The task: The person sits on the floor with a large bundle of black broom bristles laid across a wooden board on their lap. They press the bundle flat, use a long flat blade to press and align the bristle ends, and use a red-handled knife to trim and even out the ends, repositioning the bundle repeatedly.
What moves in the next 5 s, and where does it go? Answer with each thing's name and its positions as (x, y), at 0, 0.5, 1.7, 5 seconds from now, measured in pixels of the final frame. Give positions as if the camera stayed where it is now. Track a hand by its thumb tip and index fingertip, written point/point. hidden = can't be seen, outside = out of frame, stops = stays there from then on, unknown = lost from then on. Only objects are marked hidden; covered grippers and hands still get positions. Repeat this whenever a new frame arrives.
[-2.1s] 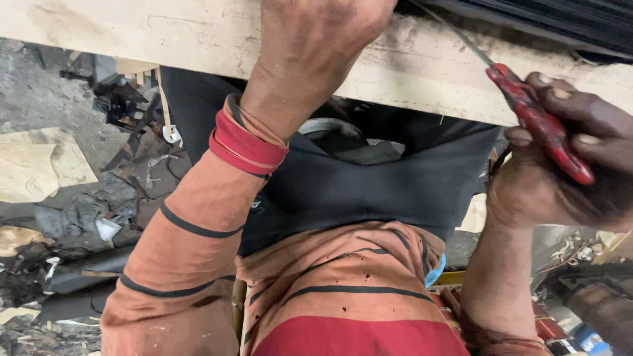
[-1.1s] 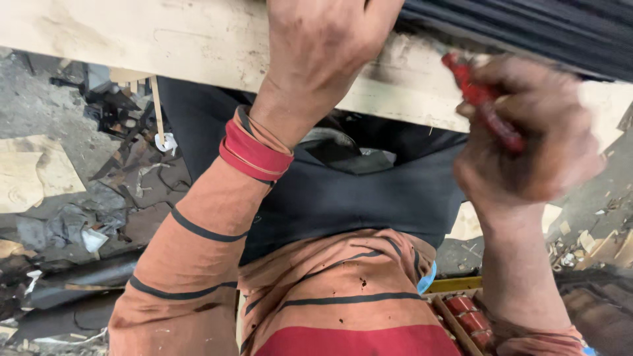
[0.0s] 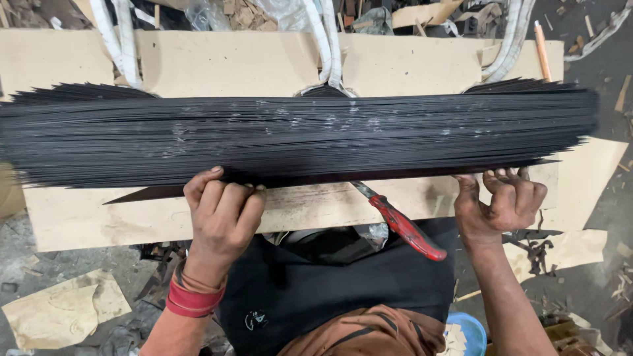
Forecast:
red-handled knife: (397, 220) (397, 220) (263, 202) hidden
left hand: (254, 187)/(256, 195) (237, 197)/(248, 199) (301, 176)/(298, 118) unknown
right hand: (463, 169)/(488, 180) (455, 170)/(471, 189) (333, 272)/(360, 243) outside/(270, 325)

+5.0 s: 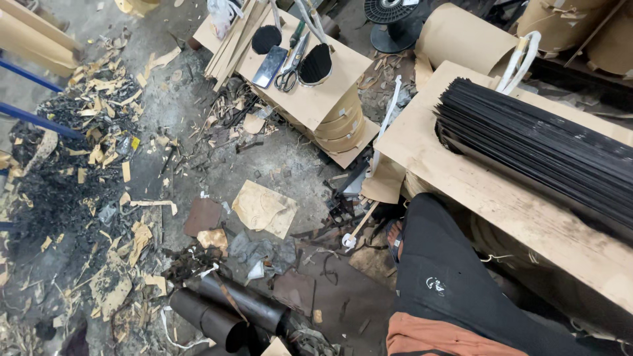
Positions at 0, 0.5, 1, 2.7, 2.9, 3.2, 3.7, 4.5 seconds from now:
bunch of flat silver metal strips: hidden hidden hidden outside outside outside outside (616, 267)
right hand: (434, 314)/(451, 310) (405, 325)/(420, 320) (400, 325)/(416, 318) outside outside outside outside outside

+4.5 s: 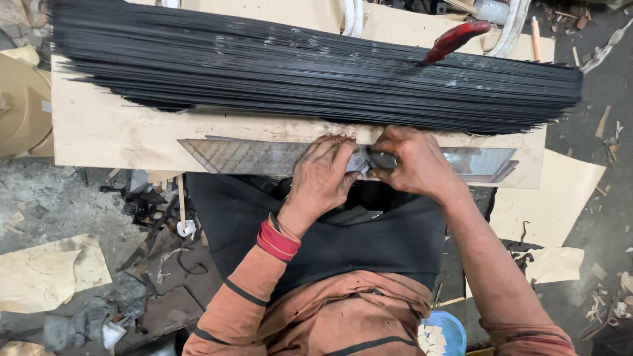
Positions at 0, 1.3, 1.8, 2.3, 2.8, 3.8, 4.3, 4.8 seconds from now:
single long pointed metal strip: hidden hidden hidden (334, 151) (296, 132) (240, 172) (346, 159) (331, 151)
left hand: (358, 170)/(360, 141) (363, 163)/(356, 151) (359, 175)/(355, 144) (234, 166)/(234, 148) (90, 99)/(86, 93) (56, 101)/(54, 97) (132, 94)/(104, 91) (129, 83)/(97, 79)
right hand: (377, 174)/(373, 151) (379, 171)/(369, 146) (375, 174)/(363, 142) (400, 159)/(402, 153) (338, 132)/(341, 131) (281, 175)/(283, 171) (358, 176)/(369, 174) (344, 167)/(354, 161)

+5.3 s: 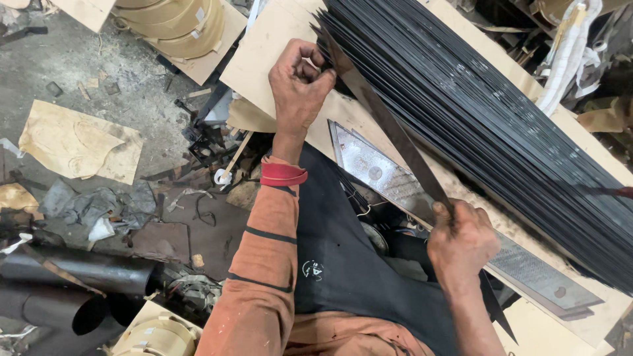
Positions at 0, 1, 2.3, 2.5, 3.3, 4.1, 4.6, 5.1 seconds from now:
single long pointed metal strip: (429, 182) (420, 194) (461, 194) (468, 195) (460, 194) hidden hidden hidden
left hand: (336, 63)/(324, 53) (322, 73)/(333, 62) (329, 114)/(325, 105) (337, 115)/(337, 106) (320, 123)/(309, 122) (360, 114)/(357, 120) (365, 120)/(362, 123) (385, 154)/(389, 125)
right hand: (439, 204)/(447, 206) (428, 214)/(433, 201) (515, 227)/(523, 250) (524, 230)/(524, 247) (515, 238)/(525, 259) (520, 237)/(522, 243) (521, 230)/(525, 244) (539, 254)/(548, 252)

